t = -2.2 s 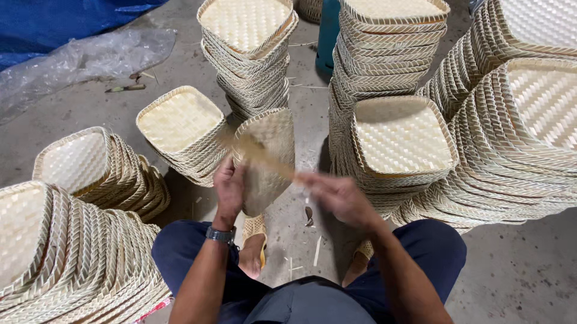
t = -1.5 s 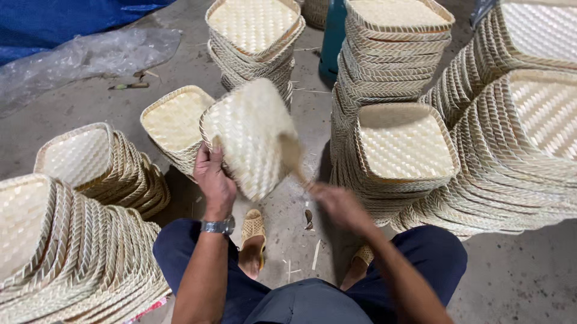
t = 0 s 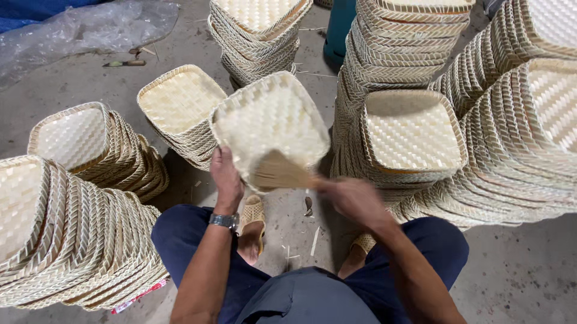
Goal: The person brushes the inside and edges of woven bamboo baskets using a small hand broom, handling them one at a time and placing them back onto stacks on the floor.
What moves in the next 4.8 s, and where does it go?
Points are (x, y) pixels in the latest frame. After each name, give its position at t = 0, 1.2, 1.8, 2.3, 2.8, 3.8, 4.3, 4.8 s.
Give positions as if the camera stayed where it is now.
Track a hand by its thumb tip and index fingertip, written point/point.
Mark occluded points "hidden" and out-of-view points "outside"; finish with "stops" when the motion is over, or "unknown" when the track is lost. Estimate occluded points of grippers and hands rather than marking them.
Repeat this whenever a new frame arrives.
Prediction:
small straw hand broom: (293, 176) (551, 226) (536, 219) (532, 215) (541, 217) hidden hidden hidden
square woven bamboo basket: (270, 131) (425, 122) (419, 127) (415, 130) (422, 136) stops
left hand: (224, 148)/(232, 150) (368, 102)/(374, 107) (365, 110)/(365, 120) (365, 115)/(360, 116) (342, 130)/(336, 133) (175, 133)/(170, 142) (178, 136)/(173, 141) (157, 125)/(150, 121)
right hand: (332, 183)/(334, 186) (480, 231)/(485, 235) stops

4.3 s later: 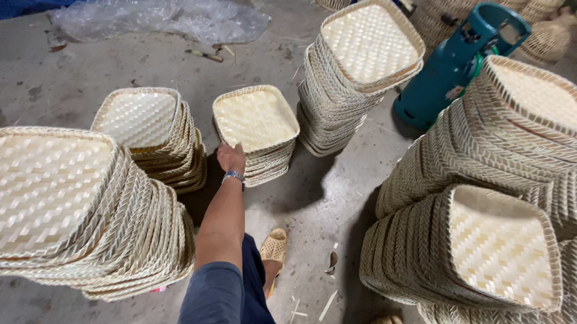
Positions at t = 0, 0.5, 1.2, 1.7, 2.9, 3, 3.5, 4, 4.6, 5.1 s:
small straw hand broom: hidden hidden (373, 254) (489, 230) (389, 256) (409, 219) (429, 225) (451, 230) (464, 241) (370, 231)
square woven bamboo basket: (255, 119) (253, 110) (360, 210) (380, 237) (382, 233) (388, 231) (373, 234) (363, 229) (378, 251) (364, 255)
left hand: (237, 145)/(230, 148) (226, 132)/(220, 125) (295, 206)/(294, 188) (297, 216)/(300, 198) (314, 203)/(315, 184) (315, 205)/(316, 185) (300, 213)/(299, 195) (286, 216)/(291, 205) (298, 226)/(290, 211) (347, 242)/(345, 240)

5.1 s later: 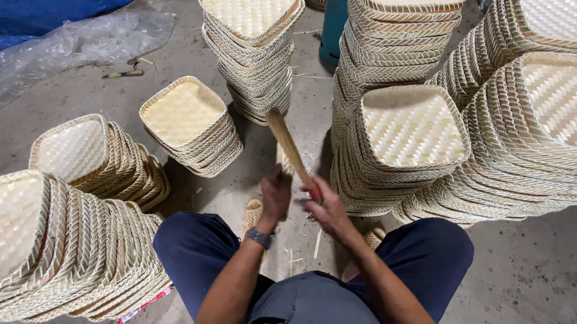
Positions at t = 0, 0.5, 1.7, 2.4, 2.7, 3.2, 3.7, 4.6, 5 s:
small straw hand broom: (293, 155) (319, 136) (288, 167) (325, 201) (330, 211) (338, 216) (337, 214) (332, 211) (326, 218)
square woven bamboo basket: (283, 171) (263, 161) (244, 138) (286, 101) (398, 101) (404, 119) (412, 119) stops
left hand: (287, 175)/(286, 174) (245, 176)/(248, 163) (227, 156)/(224, 142) (293, 145)/(296, 125) (400, 142)/(415, 135) (408, 159)/(417, 157) (418, 163)/(429, 140) (372, 123)/(358, 114) (243, 136)/(231, 132)
right hand: (302, 201)/(304, 186) (335, 171)/(332, 161) (301, 185)/(295, 181) (347, 217)/(346, 210) (333, 226)/(330, 226) (337, 225)/(344, 223) (339, 227)/(344, 224) (344, 228)/(346, 225) (344, 232)/(344, 224)

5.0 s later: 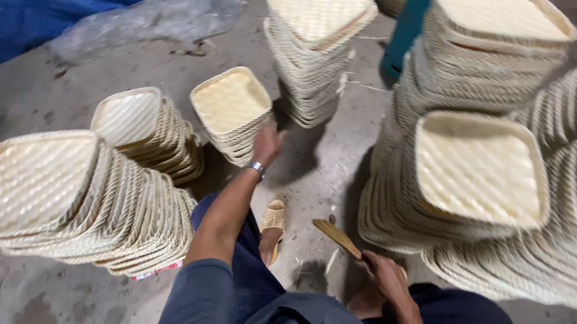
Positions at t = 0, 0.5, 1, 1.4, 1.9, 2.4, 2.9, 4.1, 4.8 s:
small straw hand broom: (343, 241) (333, 235) (334, 225) (296, 121) (314, 128) (373, 112) (399, 154) (324, 145) (336, 142)
square woven bamboo basket: (231, 100) (232, 100) (234, 93) (275, 134) (304, 145) (316, 167) (318, 185) (289, 170) (294, 155)
left hand: (285, 134)/(274, 127) (222, 127)/(211, 135) (206, 113)/(204, 106) (228, 137)/(225, 125) (257, 159)/(256, 145) (258, 161)/(260, 144) (292, 167)/(288, 158) (272, 173)/(278, 159) (267, 159)/(268, 142)
right hand: (359, 262)/(361, 254) (343, 248)/(350, 236) (348, 244)/(353, 235) (310, 150)/(311, 139) (330, 165)/(328, 160) (386, 166)/(394, 150) (362, 196)/(370, 194) (357, 192)/(353, 178) (361, 178)/(358, 169)

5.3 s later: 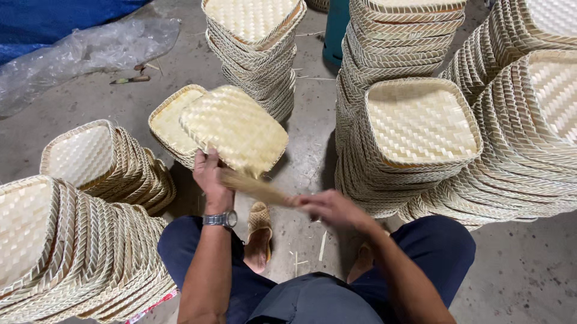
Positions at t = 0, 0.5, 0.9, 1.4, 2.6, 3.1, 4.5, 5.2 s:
small straw hand broom: (266, 193) (303, 138) (337, 205) (346, 222) (331, 217) (317, 218) (294, 140) (338, 88)
square woven bamboo basket: (234, 130) (245, 131) (366, 99) (435, 113) (426, 125) stops
square woven bamboo basket: (180, 120) (180, 120) (180, 120) (180, 120) (180, 120) (192, 112) (237, 120) (273, 144)
left hand: (210, 149)/(210, 141) (240, 146)/(238, 133) (367, 148)/(379, 133) (448, 154)/(452, 151) (363, 160)/(367, 144) (191, 140)/(178, 145) (190, 146)/(184, 131) (225, 172)/(222, 155)
right hand: (305, 201)/(295, 195) (342, 186)/(334, 168) (358, 224)/(352, 213) (346, 232)/(347, 222) (355, 237)/(349, 230) (343, 234)/(342, 224) (320, 176)/(320, 158) (355, 132)/(352, 132)

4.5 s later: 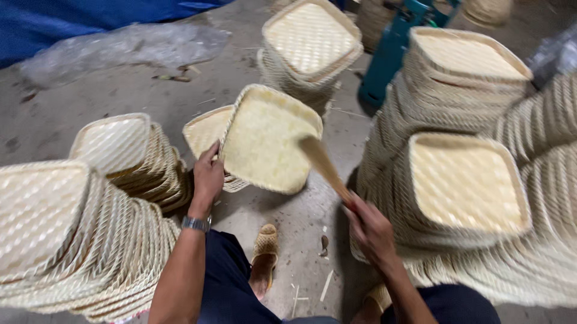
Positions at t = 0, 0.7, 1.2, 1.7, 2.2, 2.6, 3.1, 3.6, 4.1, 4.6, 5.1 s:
small straw hand broom: (328, 171) (386, 130) (420, 162) (346, 180) (325, 170) (307, 190) (307, 180) (322, 197) (344, 179) (329, 171) (345, 244)
square woven bamboo basket: (270, 139) (304, 170) (316, 196) (306, 194) (293, 197) (296, 177) (280, 167) (282, 153) (286, 160) (282, 170) (471, 155)
left hand: (222, 157)/(217, 141) (251, 190)/(251, 172) (259, 199)/(254, 181) (309, 193)/(310, 183) (274, 194)/(276, 178) (270, 186)/(271, 173) (257, 185)/(259, 172) (246, 167)/(246, 155) (247, 173)/(247, 160) (268, 180)/(270, 165) (445, 206)/(463, 196)
right hand: (349, 213)/(353, 194) (396, 177)/(392, 175) (368, 200)/(376, 201) (343, 227)/(353, 211) (355, 215)/(356, 197) (335, 230)/(327, 212) (328, 223)/(322, 210) (336, 224)/(328, 217) (361, 214)/(359, 203) (363, 228)/(352, 207) (352, 263)/(358, 261)

